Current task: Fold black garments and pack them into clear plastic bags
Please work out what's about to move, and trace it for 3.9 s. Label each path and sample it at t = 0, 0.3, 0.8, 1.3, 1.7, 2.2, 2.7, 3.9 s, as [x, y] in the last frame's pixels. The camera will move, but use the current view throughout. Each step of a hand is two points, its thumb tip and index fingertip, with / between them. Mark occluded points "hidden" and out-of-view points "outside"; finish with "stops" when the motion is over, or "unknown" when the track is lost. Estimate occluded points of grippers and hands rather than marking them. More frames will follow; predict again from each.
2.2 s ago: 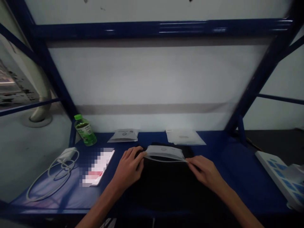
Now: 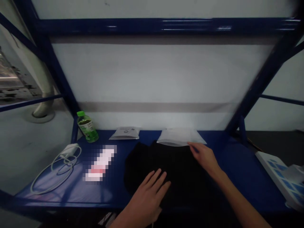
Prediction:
frosted plastic bag with printed logo: [176, 137] [181, 135] stops
black garment: [161, 177] [160, 177] [165, 168] [176, 165] [179, 164] [175, 161] [170, 167] [160, 169]
left hand: [157, 204]/[171, 183] [158, 202]/[171, 182] [175, 170]/[171, 165] [202, 166]/[190, 154] [189, 164]/[189, 161] [167, 147]/[164, 143] [156, 158]/[156, 152] [131, 154]/[128, 158]
right hand: [192, 146]/[188, 143] [196, 140]/[192, 137] [196, 145]/[192, 142] [201, 150]/[197, 147] [200, 153]/[195, 149] [190, 163]/[185, 156] [192, 163]/[186, 160] [188, 167]/[183, 161]

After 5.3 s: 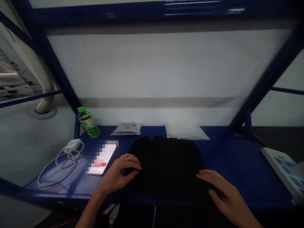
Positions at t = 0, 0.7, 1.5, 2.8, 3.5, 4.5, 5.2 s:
frosted plastic bag with printed logo: [127, 129] [127, 129] [127, 129] [127, 129] [127, 129] [136, 129] [156, 146]
black garment: [165, 166] [170, 166] [172, 161] [169, 164] stops
left hand: [139, 169]/[142, 171] [145, 159]/[148, 160] [157, 134]/[156, 135] unknown
right hand: [209, 186]/[198, 177] [210, 169]/[204, 161] [195, 141]/[192, 139] unknown

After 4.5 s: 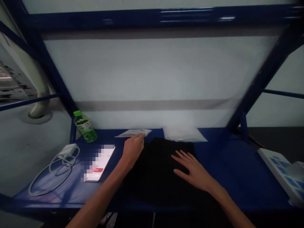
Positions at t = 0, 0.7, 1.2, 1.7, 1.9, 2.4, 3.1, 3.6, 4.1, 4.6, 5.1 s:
frosted plastic bag with printed logo: [134, 133] [153, 150] [154, 151] [161, 150] [167, 150] [167, 151] [168, 149] [166, 148] [166, 148] [174, 136] [182, 132]
black garment: hidden hidden hidden hidden hidden [169, 161] [172, 159] [166, 165] [160, 176] [158, 175] [158, 175]
left hand: [143, 139]/[146, 136] [168, 167]/[170, 168] [169, 169]/[173, 169] [158, 161]/[161, 160] [149, 156]/[152, 155] [160, 164]/[164, 160] [170, 163]/[173, 150] [165, 167]/[169, 154] [164, 192]/[169, 173] [165, 193]/[169, 174] [162, 190]/[166, 175]
right hand: [176, 171]/[172, 156] [177, 167]/[171, 164] [177, 167]/[171, 167] [186, 165]/[180, 161] [193, 161]/[188, 157] [192, 161]/[188, 158] [190, 161]/[185, 159] [189, 162]/[183, 158] [190, 159]/[185, 153] [192, 141]/[186, 138] [203, 137]/[195, 130]

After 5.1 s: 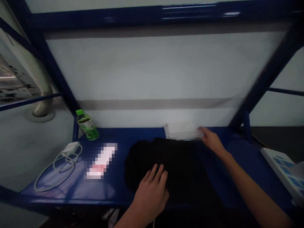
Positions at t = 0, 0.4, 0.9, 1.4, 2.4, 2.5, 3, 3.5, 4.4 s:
black garment: [159, 173] [167, 168] [179, 163] [183, 162] [172, 163] [172, 164] [171, 165] [164, 167] [167, 167]
left hand: [163, 188]/[167, 173] [175, 163]/[172, 162] [199, 163]/[190, 156] [186, 156]/[186, 159] [157, 147]/[158, 142] [165, 151]/[164, 146] [156, 145]/[157, 145] [131, 150]/[131, 147] [142, 154]/[142, 153]
right hand: [204, 136]/[197, 129] [202, 154]/[195, 147] [207, 154]/[200, 148] [201, 160]/[199, 158] [195, 164]/[193, 164] [195, 164]/[193, 164] [196, 164]/[193, 164] [196, 164]/[194, 164] [202, 158]/[201, 157]

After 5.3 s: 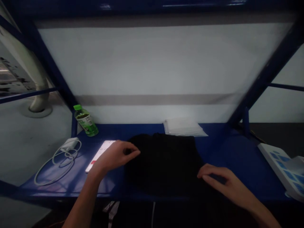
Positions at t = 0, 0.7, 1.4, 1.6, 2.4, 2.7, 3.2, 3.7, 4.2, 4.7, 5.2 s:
black garment: [166, 163] [171, 160] [168, 160] [165, 161] stops
left hand: [139, 152]/[139, 155] [157, 132]/[157, 133] [155, 136]/[157, 137] [155, 150]/[157, 145] unknown
right hand: [203, 177]/[200, 179] [195, 139]/[194, 142] [188, 137]/[188, 136] [176, 157]/[175, 147] [176, 169]/[173, 149] unknown

